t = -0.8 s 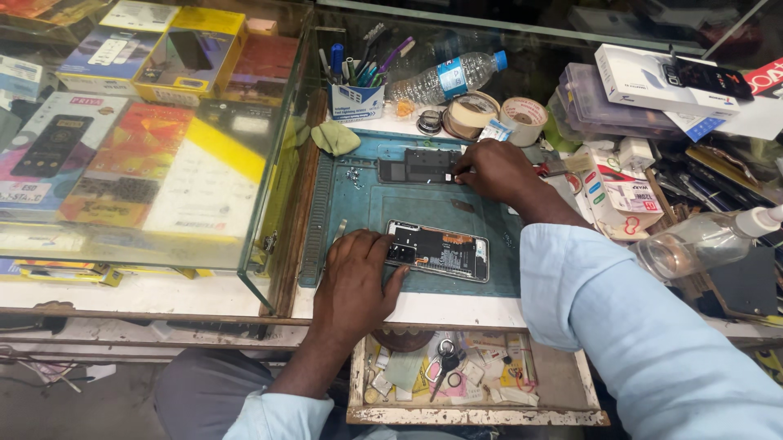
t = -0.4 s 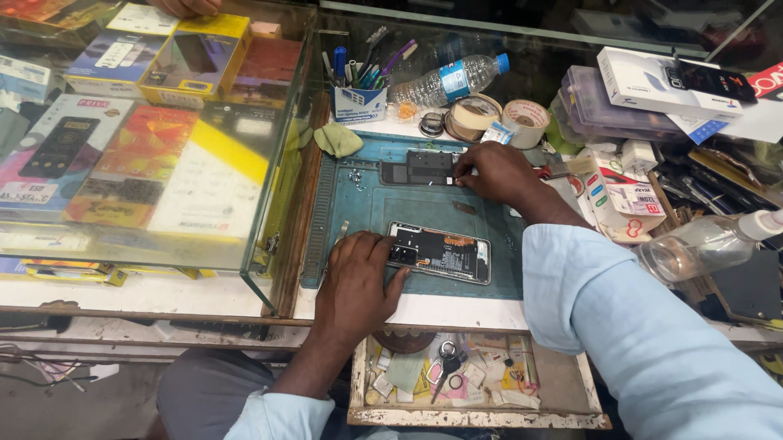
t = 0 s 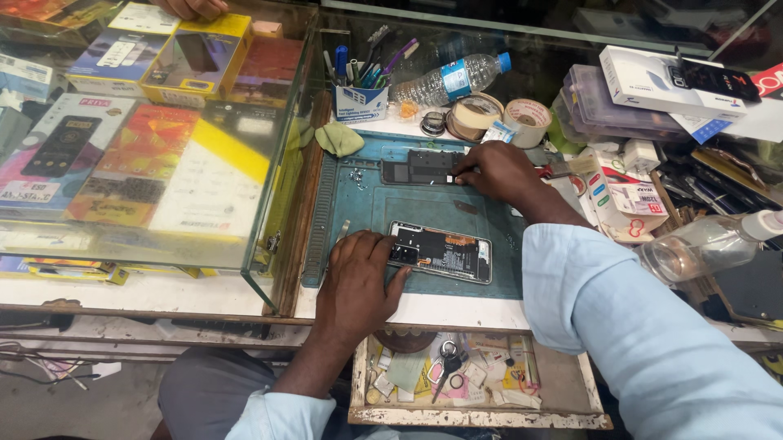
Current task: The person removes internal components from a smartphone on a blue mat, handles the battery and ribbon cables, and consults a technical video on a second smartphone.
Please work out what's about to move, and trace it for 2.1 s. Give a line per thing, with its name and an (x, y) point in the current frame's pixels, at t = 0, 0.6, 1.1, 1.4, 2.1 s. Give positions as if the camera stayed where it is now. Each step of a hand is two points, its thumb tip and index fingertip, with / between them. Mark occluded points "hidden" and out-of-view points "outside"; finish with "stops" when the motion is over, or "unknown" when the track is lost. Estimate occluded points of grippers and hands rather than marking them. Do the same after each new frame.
small white phone component: (450, 180) (450, 179) (451, 179) (451, 179) (432, 210)
right hand: (460, 182)/(454, 173) (462, 181)/(455, 173) (461, 181)/(456, 176) (459, 184)/(455, 177) (441, 213)/(435, 205)

